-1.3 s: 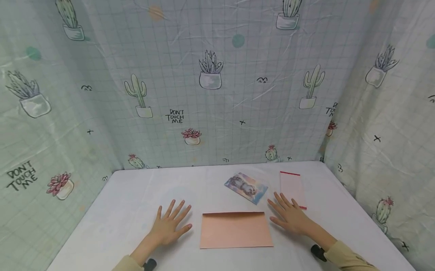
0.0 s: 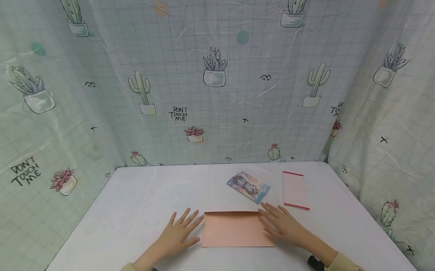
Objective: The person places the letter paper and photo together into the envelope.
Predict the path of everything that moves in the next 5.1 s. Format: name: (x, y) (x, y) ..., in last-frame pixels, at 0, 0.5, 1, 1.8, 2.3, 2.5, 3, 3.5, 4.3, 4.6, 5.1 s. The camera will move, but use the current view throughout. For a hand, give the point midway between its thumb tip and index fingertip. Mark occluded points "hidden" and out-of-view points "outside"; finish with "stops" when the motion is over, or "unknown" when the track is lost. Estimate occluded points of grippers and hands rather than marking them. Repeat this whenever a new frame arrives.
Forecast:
left hand: (200, 228) (209, 233) (212, 236) (213, 238) (212, 235) (211, 234) (210, 233) (208, 232) unknown
right hand: (260, 221) (256, 227) (254, 228) unknown

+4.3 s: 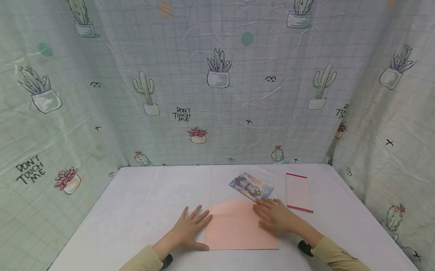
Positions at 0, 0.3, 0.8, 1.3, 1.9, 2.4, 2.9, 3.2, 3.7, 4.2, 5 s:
cat photo: (251, 188) (251, 188) (251, 188) (251, 188) (251, 188) (251, 188) (251, 186) (252, 185) (254, 188) (258, 192) (262, 199)
right hand: (255, 215) (258, 202) (261, 190) (260, 189) (259, 192) (262, 190) (266, 182) (268, 181) (272, 181) (275, 182) (277, 184)

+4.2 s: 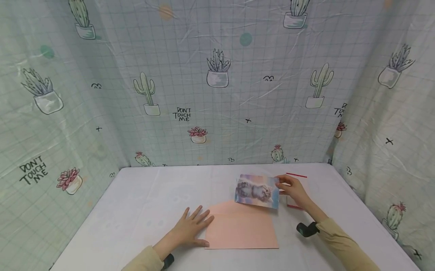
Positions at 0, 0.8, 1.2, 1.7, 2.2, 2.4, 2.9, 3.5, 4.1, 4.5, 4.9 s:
cat photo: (258, 191) (262, 198) (258, 200) (249, 203) (240, 206) (239, 208) (241, 212) (241, 219) stops
right hand: (275, 182) (277, 183) (269, 184) (261, 187) (254, 192) (253, 194) (255, 198) (255, 206) (252, 209) (244, 212) (240, 214)

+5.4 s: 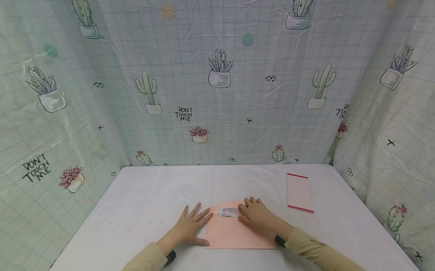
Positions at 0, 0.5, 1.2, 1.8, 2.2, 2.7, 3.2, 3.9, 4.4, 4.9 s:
right hand: (240, 215) (239, 218) (239, 224) (246, 223) (257, 217) (279, 203) (292, 190) (293, 178) (293, 181) (292, 182)

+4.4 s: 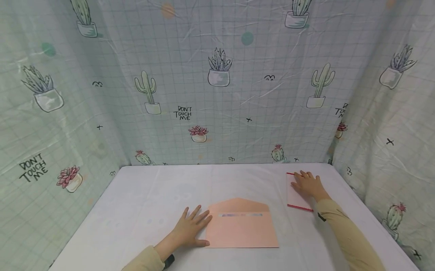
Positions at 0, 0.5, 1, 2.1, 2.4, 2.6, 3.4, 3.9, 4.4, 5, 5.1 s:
red-edged letter paper: (299, 191) (299, 191) (298, 194) (297, 199) (300, 199) (301, 195) (296, 188) (282, 178) (275, 186) (281, 192) (280, 193)
right hand: (293, 180) (291, 181) (293, 183) (297, 179) (303, 175) (308, 173) (309, 172) (302, 167) (296, 177) (299, 182) (298, 182)

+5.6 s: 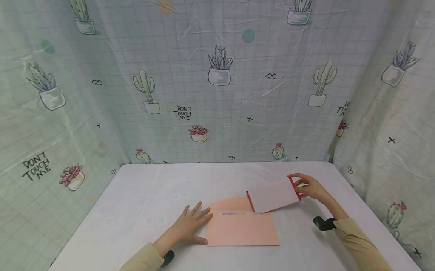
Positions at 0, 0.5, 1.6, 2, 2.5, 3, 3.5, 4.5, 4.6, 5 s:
red-edged letter paper: (273, 196) (265, 200) (247, 203) (244, 204) (242, 205) (239, 208) (241, 213) (240, 222) stops
right hand: (290, 183) (281, 185) (264, 192) (261, 194) (258, 194) (256, 197) (260, 203) (258, 210) stops

